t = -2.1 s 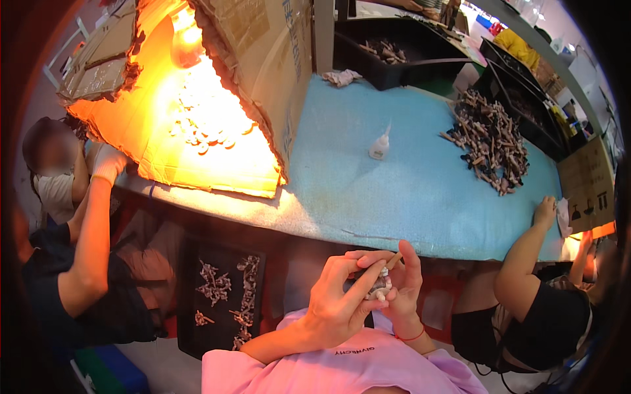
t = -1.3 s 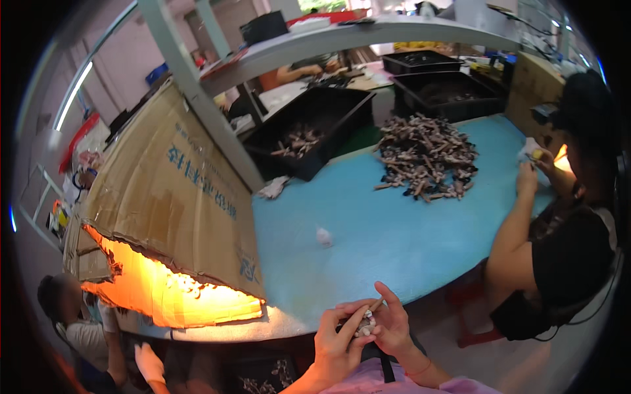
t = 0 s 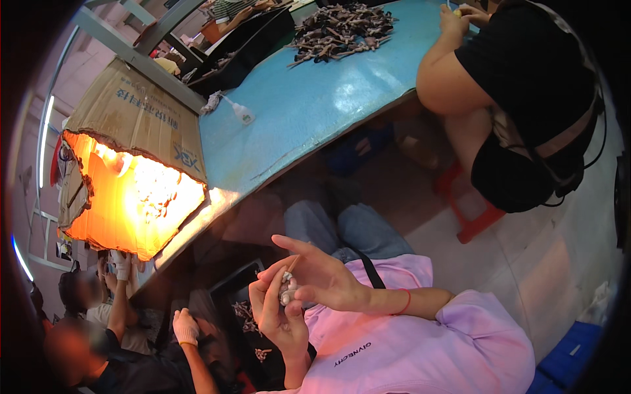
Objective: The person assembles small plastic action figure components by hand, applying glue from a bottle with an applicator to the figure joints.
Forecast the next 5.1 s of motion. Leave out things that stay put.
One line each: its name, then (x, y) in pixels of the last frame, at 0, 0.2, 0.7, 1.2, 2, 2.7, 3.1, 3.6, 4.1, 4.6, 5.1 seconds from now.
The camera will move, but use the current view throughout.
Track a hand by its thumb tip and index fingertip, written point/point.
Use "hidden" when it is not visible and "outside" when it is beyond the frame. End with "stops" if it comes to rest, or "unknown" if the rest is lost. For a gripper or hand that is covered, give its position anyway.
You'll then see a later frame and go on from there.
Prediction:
small action figure with sword: (288, 289) (290, 291) (305, 246) (257, 190) (245, 175) (245, 174) (234, 186) (239, 188) (250, 106) hidden hidden
left hand: (301, 300)/(282, 274) (301, 302)/(283, 275) (320, 258)/(305, 232) (265, 197)/(264, 181) (227, 182)/(252, 164) (220, 186)/(247, 169) (221, 195)/(229, 167) (236, 201)/(234, 169) (244, 194)/(246, 170) (293, 218)/(297, 198) (298, 221)/(305, 206)
right hand: (300, 301)/(275, 239) (302, 304)/(277, 240) (311, 257)/(305, 192) (259, 188)/(264, 144) (254, 188)/(250, 122) (264, 177)/(244, 161) (252, 177)/(236, 167) (254, 178)/(238, 169) (260, 105)/(249, 98) (231, 39)/(235, 36) (317, 38)/(317, 37)

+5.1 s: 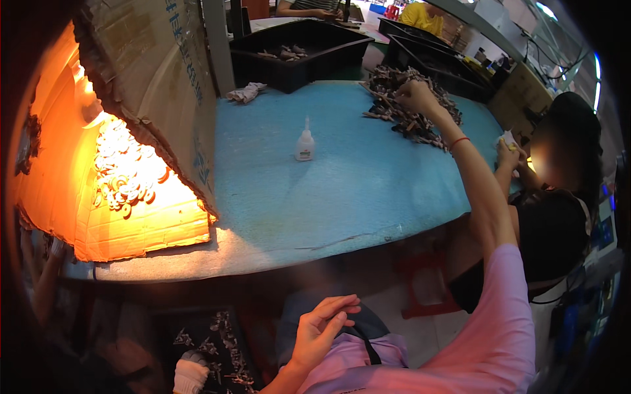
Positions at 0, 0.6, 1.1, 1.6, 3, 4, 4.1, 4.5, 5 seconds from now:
small action figure with sword: hidden (373, 134) (349, 271) (298, 292) (272, 315) (273, 317) stops
white glue bottle with applicator tip: (306, 146) (306, 146) (306, 146) (306, 146) (363, 331) stops
left hand: (344, 315)/(353, 300) (349, 324)/(358, 309) (331, 290)/(346, 264) (299, 306)/(304, 286) (274, 318)/(258, 305) (276, 320)/(260, 308) (276, 320)/(260, 308) (279, 322)/(263, 308) (287, 323)/(266, 306)
right hand: (398, 100)/(398, 98) (378, 143)/(374, 139) (372, 278)/(369, 280) (330, 146)/(329, 127) (358, 356)/(366, 315) stops

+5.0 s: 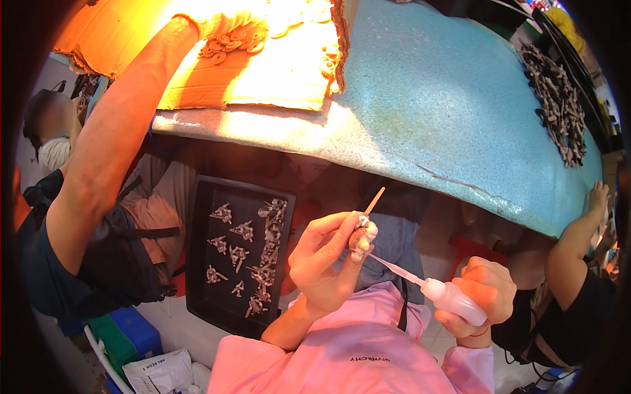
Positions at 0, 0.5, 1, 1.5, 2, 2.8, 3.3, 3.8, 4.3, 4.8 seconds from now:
white glue bottle with applicator tip: (454, 300) (464, 304) (458, 305) (466, 303) (463, 299) (462, 300) (455, 309) (448, 306) (454, 304) (452, 300)
right hand: (426, 327)/(457, 286) (436, 332)/(469, 286) (429, 330)/(463, 288) (439, 331)/(471, 286) (435, 321)/(468, 282) (434, 322)/(467, 281) (427, 342)/(459, 292) (415, 314)/(451, 293) (424, 333)/(458, 288) (422, 328)/(456, 285)

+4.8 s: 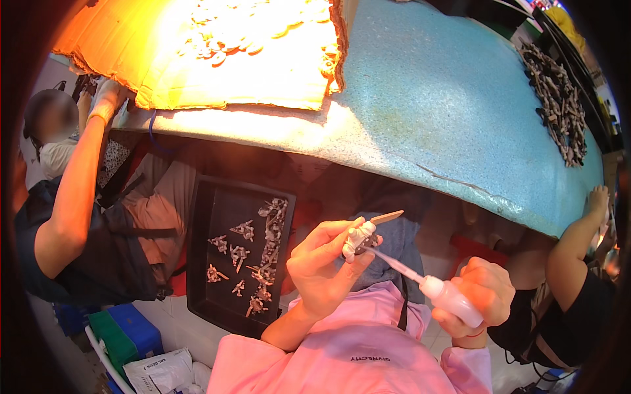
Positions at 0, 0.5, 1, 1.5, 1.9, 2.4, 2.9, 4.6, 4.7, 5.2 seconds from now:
small action figure with sword: (360, 240) (359, 241) (342, 230) (324, 234) (309, 238) (305, 256) (306, 239) (404, 232) (405, 232) (410, 226)
white glue bottle with applicator tip: (452, 300) (458, 294) (506, 168) (459, 73) (451, 72) stops
small ring-shaped plastic collar piece: hidden hidden hidden hidden hidden hidden (345, 141) (420, 239) stops
left hand: (368, 254)/(362, 222) (366, 254)/(361, 225) (349, 247)/(350, 225) (328, 254)/(331, 226) (313, 257)/(316, 232) (307, 273)/(310, 250) (311, 255)/(307, 223) (377, 231)/(397, 210) (376, 231)/(398, 210) (387, 236)/(405, 202)
right hand: (421, 328)/(456, 285) (431, 319)/(460, 278) (516, 169)/(499, 150) (463, 85)/(468, 69) (340, 93)/(328, 89) (304, 43)/(307, 41) (350, 144)/(340, 138) (429, 237)/(433, 229) stops

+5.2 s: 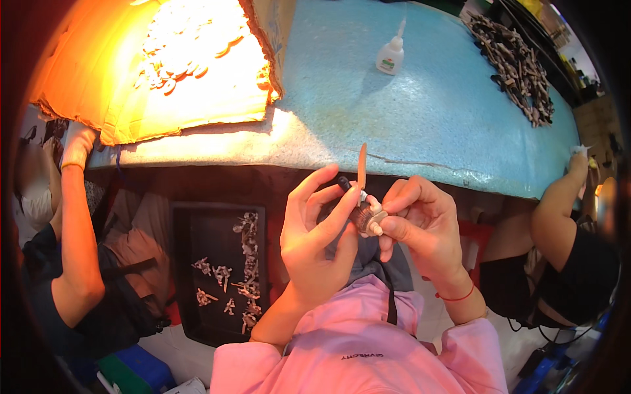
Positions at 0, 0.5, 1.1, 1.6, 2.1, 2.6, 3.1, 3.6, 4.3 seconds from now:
small action figure with sword: (366, 215) (371, 218) (386, 231) (387, 227) (387, 221) (366, 206) (374, 212) (376, 225) (381, 233)
small ring-shaped plastic collar piece: (376, 224) (381, 231) (396, 245) (395, 241) (393, 237) (346, 202) (356, 206) (362, 218) (377, 246)
left hand: (347, 229)/(355, 191) (361, 238)/(367, 196) (378, 251)/(393, 208) (367, 246)/(389, 201) (366, 244)/(391, 196) (331, 205)/(373, 188) (328, 201)/(383, 195) (336, 212)/(378, 215) (394, 256)/(383, 202)
right hand: (385, 223)/(390, 215) (392, 227)/(388, 218) (404, 240)/(404, 206) (398, 242)/(398, 193) (404, 232)/(396, 171) (409, 208)/(417, 159) (388, 226)/(399, 193) (393, 238)/(402, 223) (399, 257)/(400, 183)

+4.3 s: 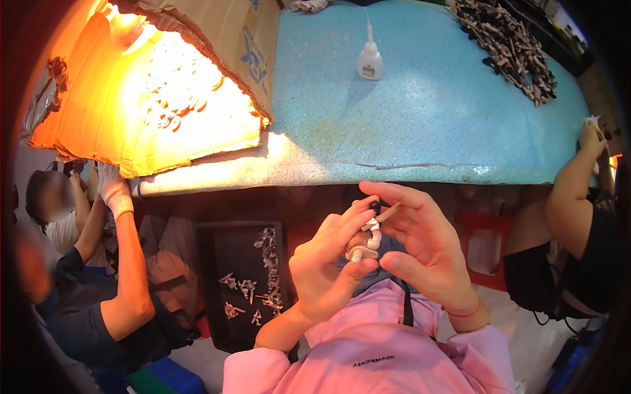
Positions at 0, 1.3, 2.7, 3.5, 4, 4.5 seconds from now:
small action figure with sword: (364, 239) (372, 244) (358, 240) (360, 243) (352, 243) (348, 234)
small ring-shaped plastic collar piece: (361, 252) (374, 258) (345, 254) (340, 244) (335, 246) hidden
left hand: (379, 261)/(367, 209) (385, 261)/(365, 215) (356, 269)/(361, 206) (318, 247)/(371, 221) (318, 252)/(366, 217) (320, 240)/(359, 213)
right hand: (381, 262)/(377, 190) (389, 254)/(360, 205) (389, 269)/(394, 182) (374, 256)/(374, 224) (378, 257)/(364, 227) (365, 240)/(354, 209)

